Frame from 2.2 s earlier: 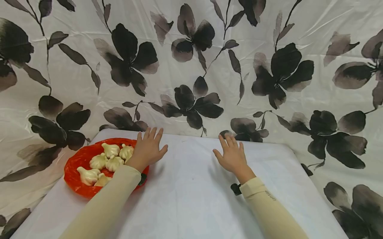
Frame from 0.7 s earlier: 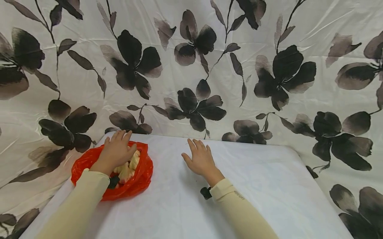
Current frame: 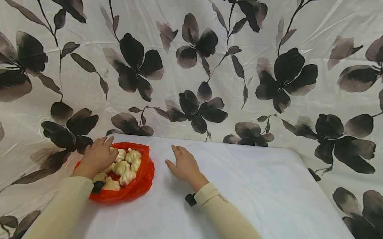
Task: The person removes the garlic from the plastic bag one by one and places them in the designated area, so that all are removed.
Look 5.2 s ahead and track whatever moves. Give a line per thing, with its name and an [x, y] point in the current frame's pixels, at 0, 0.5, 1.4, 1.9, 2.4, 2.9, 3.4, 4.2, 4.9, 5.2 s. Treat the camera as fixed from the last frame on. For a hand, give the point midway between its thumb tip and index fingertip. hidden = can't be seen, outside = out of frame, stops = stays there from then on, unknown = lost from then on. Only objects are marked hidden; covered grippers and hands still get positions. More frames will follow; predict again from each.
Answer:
red plastic bag of garlic: [114, 173] [114, 173] [113, 173] [112, 174] [112, 174] [119, 174] [132, 173] [160, 173] [183, 174] [191, 175]
purple-streaked garlic bulb: [127, 177] [127, 177] [128, 178] [127, 178] [128, 178] [134, 178] [147, 177] [174, 176] [197, 178] [205, 178]
white garlic bulb: [111, 185] [111, 185] [111, 185] [111, 185] [111, 185] [118, 185] [132, 184] [161, 185] [185, 186] [194, 186]
left hand: [111, 143] [102, 147] [89, 151] unknown
right hand: [165, 152] [153, 158] [138, 162] [136, 163] [138, 164] [144, 166] [158, 166] [183, 165] [208, 166] [216, 167]

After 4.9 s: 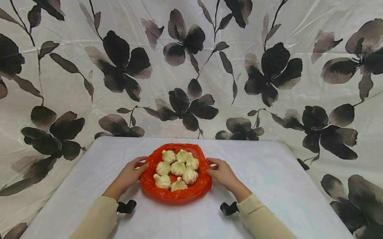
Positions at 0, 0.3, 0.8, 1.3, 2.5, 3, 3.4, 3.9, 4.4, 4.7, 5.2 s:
red plastic bag of garlic: [176, 173] [184, 173] [192, 174] stops
purple-streaked garlic bulb: [190, 176] [198, 176] [206, 178] [206, 178] [205, 178] [205, 178] [205, 179] [205, 177] [204, 173] [205, 169] [216, 157]
white garlic bulb: [179, 185] [187, 185] [195, 187] stops
left hand: [145, 160] [152, 160] [160, 162] stops
right hand: [201, 163] [209, 164] [216, 166] [216, 166] [199, 163] [196, 165] [197, 167] [198, 166] [198, 163] [199, 159] [211, 148]

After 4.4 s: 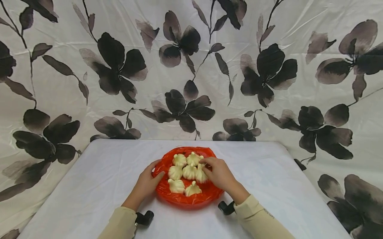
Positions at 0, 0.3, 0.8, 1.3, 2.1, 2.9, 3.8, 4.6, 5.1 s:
purple-streaked garlic bulb: [201, 175] [202, 170] [212, 159] [227, 152] [252, 148] [267, 156] [270, 163] [267, 162] [265, 162]
right hand: [195, 165] [196, 161] [207, 149] [223, 142] [249, 139] [263, 147] [267, 154] [267, 154] [260, 152]

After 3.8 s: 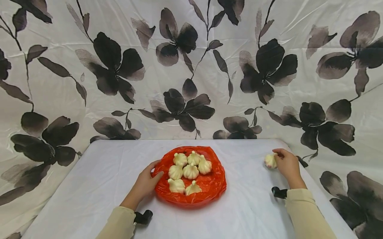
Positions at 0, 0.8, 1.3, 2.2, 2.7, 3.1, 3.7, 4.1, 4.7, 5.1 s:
right hand: [268, 152] [268, 152] [261, 150] [239, 146] [226, 150] [217, 153] [201, 165] [194, 172] [189, 178] [187, 182]

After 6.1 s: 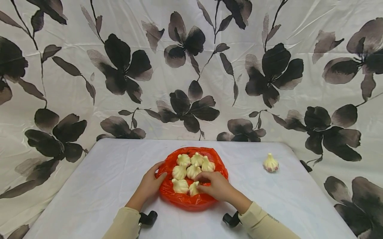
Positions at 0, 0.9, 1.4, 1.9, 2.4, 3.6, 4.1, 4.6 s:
white garlic bulb: [196, 189] [197, 181] [202, 172] [211, 159] [222, 153] [241, 150] [248, 153] [252, 156]
right hand: [190, 183] [192, 174] [196, 164] [207, 152] [218, 144] [236, 142] [243, 144] [247, 148]

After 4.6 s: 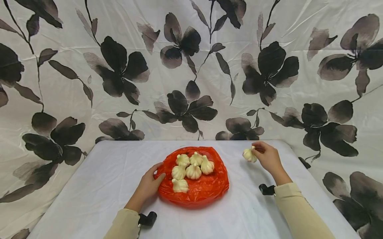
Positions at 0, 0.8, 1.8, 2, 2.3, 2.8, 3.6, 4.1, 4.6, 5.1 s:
white garlic bulb: [250, 155] [253, 160] stops
right hand: [246, 146] [248, 151] [250, 152] [250, 152] [249, 150] [243, 147] [227, 146] [213, 150] [204, 156] [195, 161]

